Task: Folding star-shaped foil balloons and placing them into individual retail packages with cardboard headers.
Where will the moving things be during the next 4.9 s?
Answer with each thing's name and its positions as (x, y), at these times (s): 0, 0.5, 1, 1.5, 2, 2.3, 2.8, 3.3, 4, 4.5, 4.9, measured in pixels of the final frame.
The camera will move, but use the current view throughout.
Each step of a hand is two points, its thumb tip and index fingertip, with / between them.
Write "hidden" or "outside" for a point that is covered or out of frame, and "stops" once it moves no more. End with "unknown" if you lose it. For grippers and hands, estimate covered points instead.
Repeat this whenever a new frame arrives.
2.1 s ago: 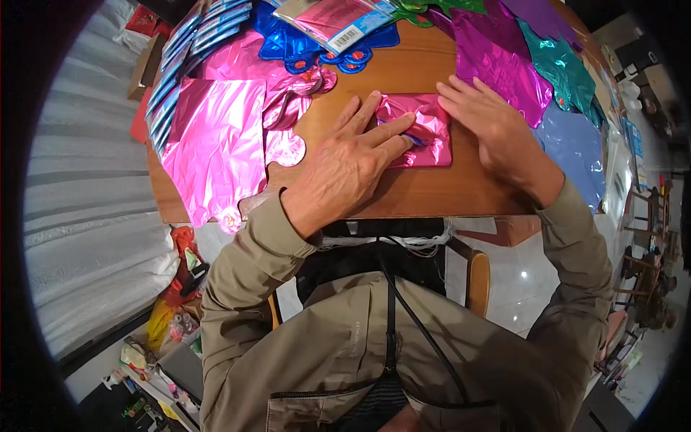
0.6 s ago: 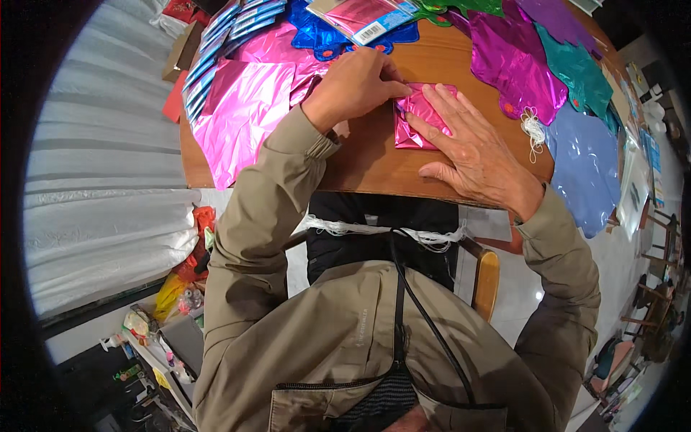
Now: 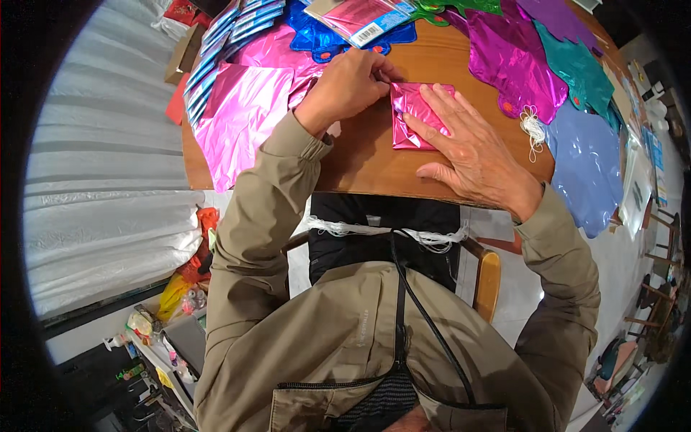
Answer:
left hand: (381, 88)/(391, 81) (395, 102)/(410, 75) (411, 129)/(430, 97) (408, 132)/(429, 118) (410, 138)/(429, 123) (411, 138)/(429, 123) (407, 140)/(429, 119) (400, 139)/(429, 119) (399, 137)/(425, 118) (395, 140)/(425, 121) (394, 142)/(426, 123)
right hand: (419, 170)/(409, 117) (419, 167)/(410, 116) (447, 143)/(435, 105) (451, 166)/(439, 133) (469, 103)/(474, 122) (453, 100)/(479, 120) (453, 100)/(461, 91) (457, 151)/(445, 116) (633, 200)/(636, 187) (616, 104)/(617, 104) (617, 106)/(617, 107)

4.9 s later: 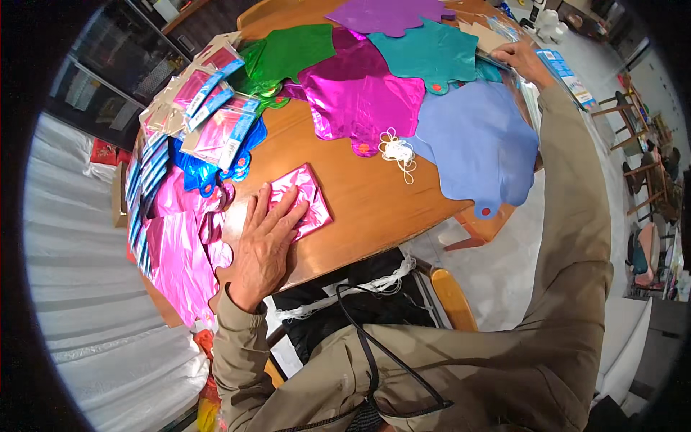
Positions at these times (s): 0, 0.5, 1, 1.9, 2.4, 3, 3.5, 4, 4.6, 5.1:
cardboard backing card with blue barcode flap: (486, 39) (486, 40) (486, 39) (521, 25) (305, 218) (312, 216) stops
white string bundle: (397, 151) (397, 151) (397, 151) (397, 151) (397, 151) (397, 151) (392, 148) (350, 197) (347, 188) (347, 188)
right hand: (493, 54)/(495, 54) (495, 57)/(497, 56) (495, 50)/(495, 47) (533, 30)/(534, 30) (391, 225)/(369, 217) (387, 234)/(374, 223) (403, 154)/(401, 143) (364, 195)/(364, 193) (378, 192)/(374, 185) (312, 237)/(297, 224)

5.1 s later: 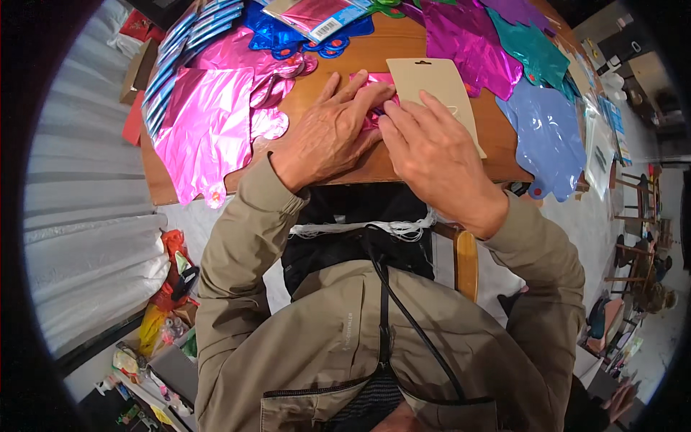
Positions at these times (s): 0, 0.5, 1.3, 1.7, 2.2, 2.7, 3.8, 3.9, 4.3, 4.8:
folded pink foil balloon: (378, 104) (382, 92) (385, 74) (406, 84) (435, 115) (443, 117) (446, 116) (448, 115) (454, 113) (459, 100)
left hand: (374, 129)/(393, 88) (373, 127)/(380, 67) (353, 89)/(338, 62) (390, 94)/(392, 91) (403, 110)/(407, 112) (418, 106)/(423, 107) (428, 116)/(418, 86) (441, 128)/(444, 84) (443, 143)/(459, 93) (439, 135)/(460, 84)
right hand: (396, 140)/(390, 119) (379, 125)/(384, 117) (397, 71)/(401, 57) (444, 80)/(438, 70) (455, 105)/(457, 99) (468, 103)/(462, 113) (462, 101)/(471, 120) (462, 102)/(472, 122) (466, 97)/(472, 116) (476, 86)/(477, 103)

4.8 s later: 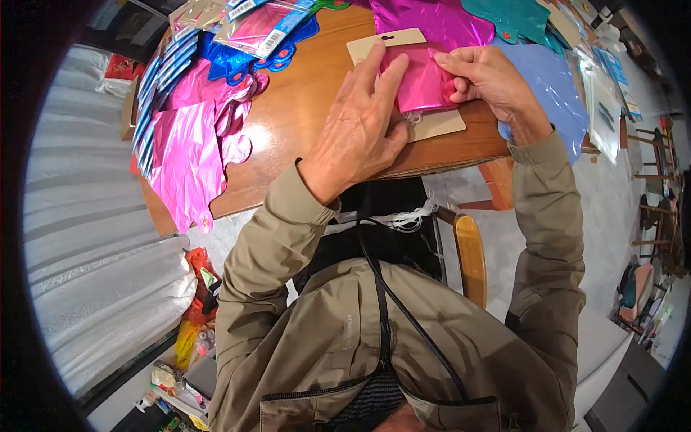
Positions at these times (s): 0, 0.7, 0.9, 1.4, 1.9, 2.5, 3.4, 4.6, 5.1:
folded pink foil balloon: (419, 79) (405, 103) (408, 97) (409, 98) (414, 98) (413, 98) (409, 98) (411, 88) (425, 118)
cardboard backing card with blue barcode flap: (407, 86) (407, 86) (407, 86) (407, 86) (407, 86) (407, 86) (405, 93) (403, 82) (419, 114)
left hand: (404, 122)/(411, 62) (341, 100)/(361, 40) (336, 105)/(368, 46) (371, 103)/(373, 54) (408, 129)/(423, 89) (411, 127)/(426, 92) (418, 125)/(421, 95) (395, 120)/(414, 94) (400, 152)/(425, 126)
right hand: (437, 59)/(444, 77) (428, 83)/(437, 102) (428, 81)/(440, 102) (425, 81)/(442, 101) (431, 85)/(438, 95) (456, 129)/(441, 106) (451, 143)/(437, 125) (438, 104)/(455, 104) (454, 171)/(443, 174)

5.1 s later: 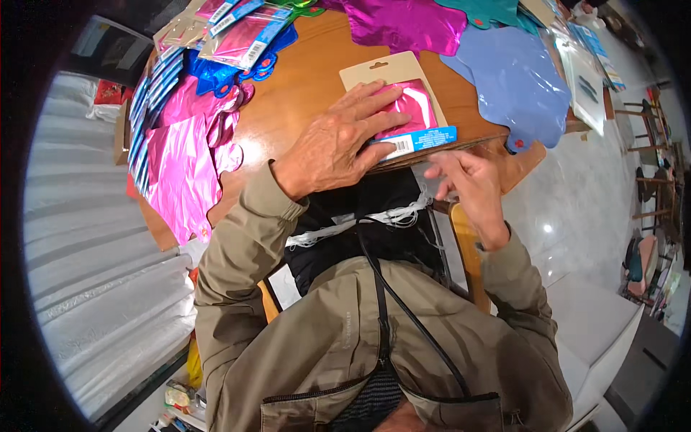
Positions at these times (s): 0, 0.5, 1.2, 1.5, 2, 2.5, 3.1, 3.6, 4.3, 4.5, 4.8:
folded pink foil balloon: (406, 110) (407, 123) (407, 121) (405, 118) (410, 117) (411, 120) (410, 126) (406, 126) (407, 125) (401, 129) (409, 134)
cardboard backing card with blue barcode flap: (397, 106) (402, 117) (401, 117) (400, 116) (401, 113) (403, 117) (406, 123) (406, 122) (407, 121) (402, 125) (408, 139)
left hand: (385, 146)/(406, 119) (384, 161)/(407, 132) (384, 154)/(408, 130) (387, 154)/(409, 128) (399, 153)/(431, 119) (398, 124)/(423, 86) (381, 152)/(402, 114) (356, 124)/(356, 108) (371, 123)/(351, 136) (371, 112)/(344, 112) (520, 77)/(516, 65)
right hand: (440, 159)/(431, 164) (438, 160)/(424, 174) (434, 149)/(426, 165) (428, 148)/(423, 164) (415, 150)/(407, 166) (415, 151)/(407, 167) (420, 160)/(411, 174) (416, 158)/(406, 166) (416, 156)/(404, 165) (408, 159)/(396, 172) (408, 160)/(395, 178)

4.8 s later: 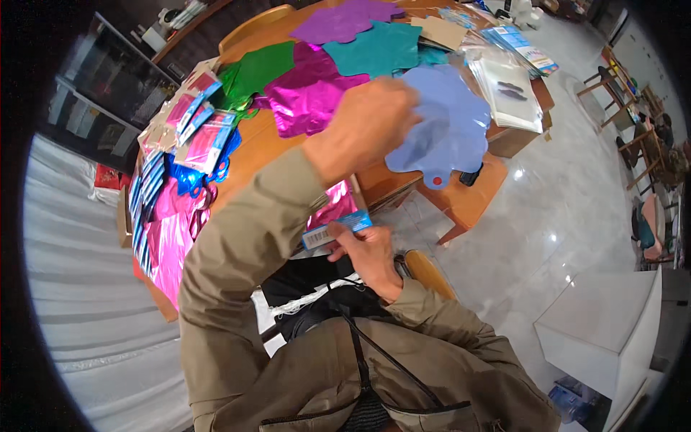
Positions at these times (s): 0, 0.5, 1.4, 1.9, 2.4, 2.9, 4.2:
folded pink foil balloon: (334, 204) hidden hidden (353, 224) (339, 235) (326, 239) (324, 238)
cardboard backing card with blue barcode flap: (336, 208) (334, 217) (330, 233) (351, 220) (337, 230) (325, 235) (322, 234)
clear plastic sleeve: (503, 86) (507, 88) (478, 43) (257, 184) (266, 184) (264, 181) (271, 183)
left hand: (413, 118)/(407, 108) (498, 115)/(501, 108) (482, 54)/(483, 49) (258, 202)/(263, 193) (280, 206)/(277, 201) (292, 198)/(289, 188) (306, 192)/(307, 182)
right hand: (336, 227)/(333, 244) (323, 240)/(341, 253) (326, 235)/(328, 257) (368, 251)/(364, 259) (360, 262)/(357, 266) (343, 265)/(343, 273) (340, 263)/(341, 272)

